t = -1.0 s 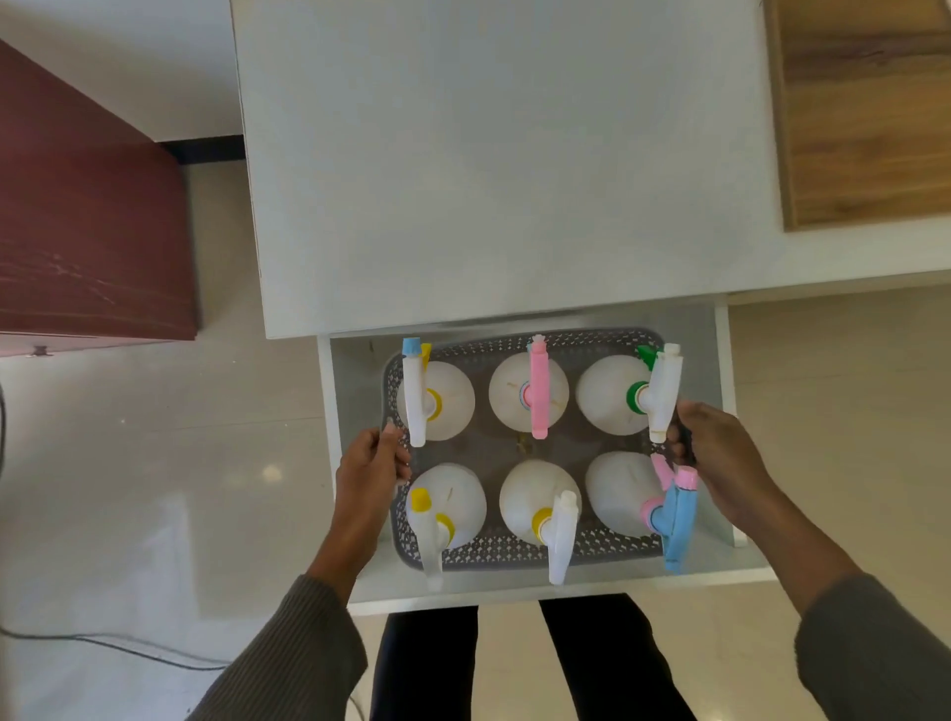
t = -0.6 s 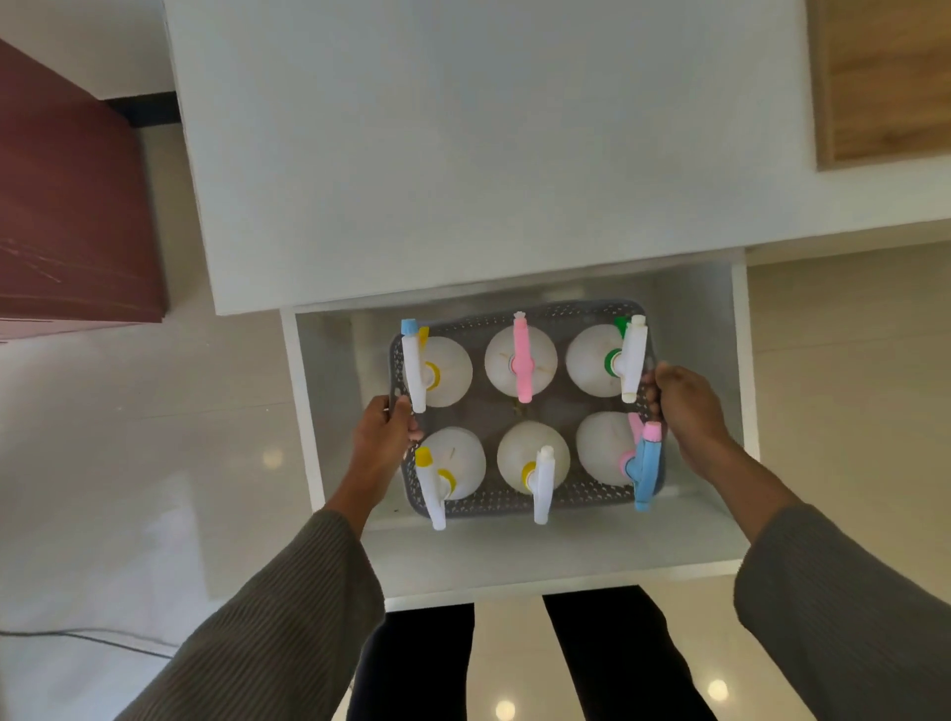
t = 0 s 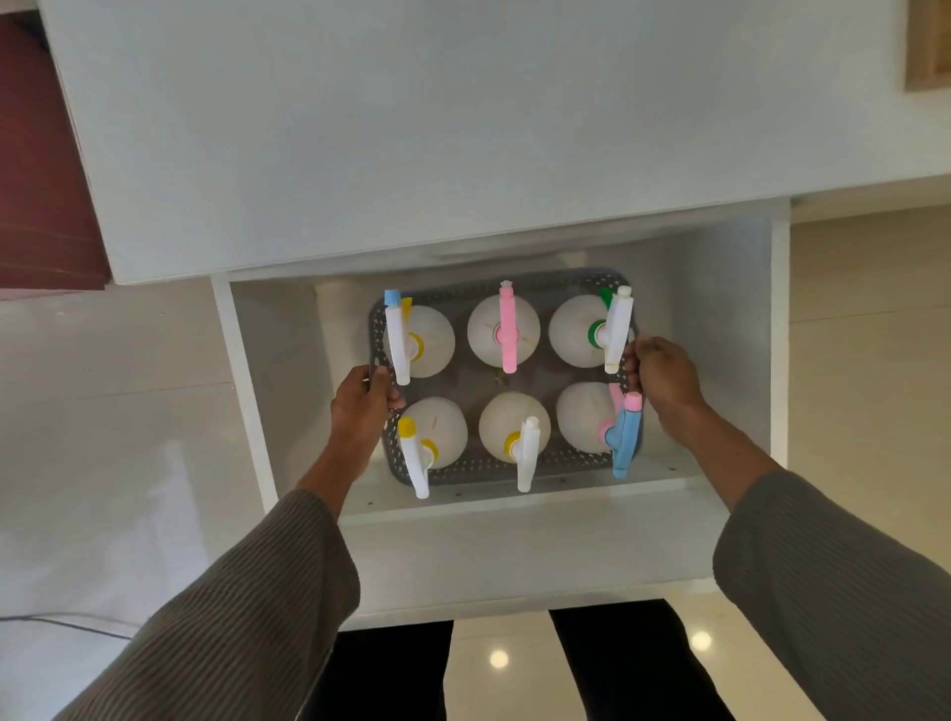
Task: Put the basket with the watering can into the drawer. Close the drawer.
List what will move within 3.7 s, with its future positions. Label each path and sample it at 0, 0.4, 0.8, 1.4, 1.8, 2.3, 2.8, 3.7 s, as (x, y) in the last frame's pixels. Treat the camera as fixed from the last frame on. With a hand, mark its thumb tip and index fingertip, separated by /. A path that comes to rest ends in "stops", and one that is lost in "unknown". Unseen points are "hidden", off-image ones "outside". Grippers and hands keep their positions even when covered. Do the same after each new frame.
gray basket with spray bottles: (505, 381) (512, 374) (512, 375) (508, 409) (508, 409) (508, 409) (508, 409) hidden
white drawer: (517, 538) (517, 538) (517, 538) (517, 538) (525, 537) (521, 501) (512, 422) (500, 283)
left hand: (377, 366)/(388, 375) (385, 362)/(396, 371) (391, 369)/(395, 374) (410, 529)/(390, 497) (486, 685)/(468, 607) (494, 652)/(463, 573) (501, 578)/(450, 484) (461, 388)/(441, 277)
right hand: (644, 346)/(624, 359) (644, 341)/(627, 357) (646, 343)/(624, 358) (669, 470)/(670, 443) (574, 683)/(590, 601) (560, 652)/(583, 567) (572, 579)/(576, 474) (568, 378)/(562, 257)

